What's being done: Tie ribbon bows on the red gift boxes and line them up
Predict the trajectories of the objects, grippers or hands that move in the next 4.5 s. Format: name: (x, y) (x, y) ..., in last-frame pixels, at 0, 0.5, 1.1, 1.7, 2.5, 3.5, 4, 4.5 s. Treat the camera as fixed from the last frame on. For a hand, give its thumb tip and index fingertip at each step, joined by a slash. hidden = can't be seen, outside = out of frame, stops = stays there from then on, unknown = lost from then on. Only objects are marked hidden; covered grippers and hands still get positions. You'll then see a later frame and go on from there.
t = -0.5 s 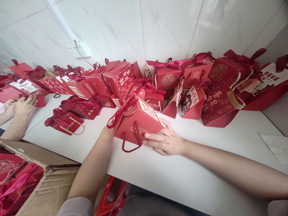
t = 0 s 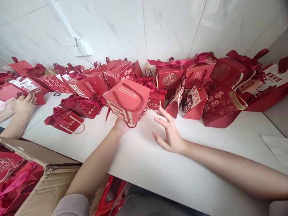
red double-happiness gift box with ribbon bow and cord handle: (127, 102) (141, 113) (132, 123) (136, 129) (130, 124) hidden hidden outside
left hand: (121, 113)/(139, 106) (138, 128)/(138, 106) (116, 107)/(120, 102) (138, 145)/(142, 111) (140, 131)/(134, 106) unknown
right hand: (155, 133)/(156, 119) (162, 120)/(162, 106) (159, 117)/(158, 111) (157, 119)/(158, 112) (158, 120)/(159, 113) (159, 126)/(161, 118) stops

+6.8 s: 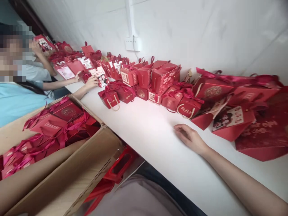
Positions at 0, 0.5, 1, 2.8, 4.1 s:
red triangular gift box with window and white couple card: hidden hidden hidden outside (175, 116)
right hand: (175, 132)/(172, 129) (180, 135)/(178, 132) unknown

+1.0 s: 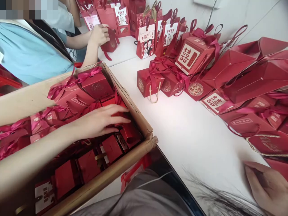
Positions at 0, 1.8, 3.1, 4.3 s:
red triangular gift box with window and white couple card: hidden outside (282, 156) (275, 140)
left hand: (120, 126)/(129, 122) outside outside/(285, 117) outside/(283, 129)

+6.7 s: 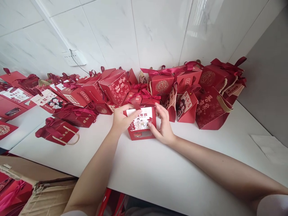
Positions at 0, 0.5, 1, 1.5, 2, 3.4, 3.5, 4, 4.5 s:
red triangular gift box with window and white couple card: (142, 123) (145, 125) (145, 125) (144, 125) (145, 124) (150, 125) stops
left hand: (140, 113)/(137, 112) (140, 116)/(139, 120) (143, 116)/(139, 122) (141, 114)/(137, 121) (143, 114)/(141, 115) (151, 122)/(148, 114) (151, 122)/(148, 115) (149, 117)/(144, 112) (148, 116)/(144, 115)
right hand: (149, 124)/(155, 107) (150, 123)/(146, 113) (150, 124)/(145, 114) (147, 128)/(143, 118) (151, 128)/(155, 110) (153, 111)/(147, 115) (154, 110)/(150, 115) (154, 112)/(153, 114) (154, 113)/(153, 115)

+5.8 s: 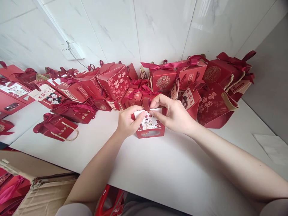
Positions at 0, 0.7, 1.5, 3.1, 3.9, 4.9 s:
red triangular gift box with window and white couple card: (150, 123) (151, 124) (149, 122) (145, 110) stops
left hand: (146, 113)/(143, 114) (151, 116)/(147, 114) (147, 112)/(144, 106) unknown
right hand: (154, 112)/(154, 110) (150, 108)/(152, 109) (154, 106)/(152, 105) (157, 108)/(150, 104) (156, 109)/(150, 107) (154, 110)/(151, 106)

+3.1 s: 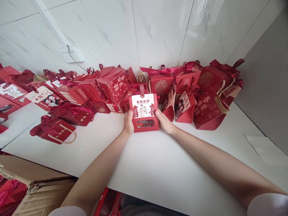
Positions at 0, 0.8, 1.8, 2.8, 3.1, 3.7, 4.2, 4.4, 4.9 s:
red triangular gift box with window and white couple card: (144, 112) (144, 112) (144, 112) (138, 110) (140, 108) (142, 108) (138, 109) (140, 106) (141, 109)
right hand: (155, 111)/(148, 107) (154, 111)/(148, 110) (153, 113)/(149, 109) (150, 120)/(151, 105) (143, 133)/(153, 106) (146, 131)/(147, 115) (147, 127)/(148, 107) (148, 128)/(153, 105) (150, 120)/(147, 114)

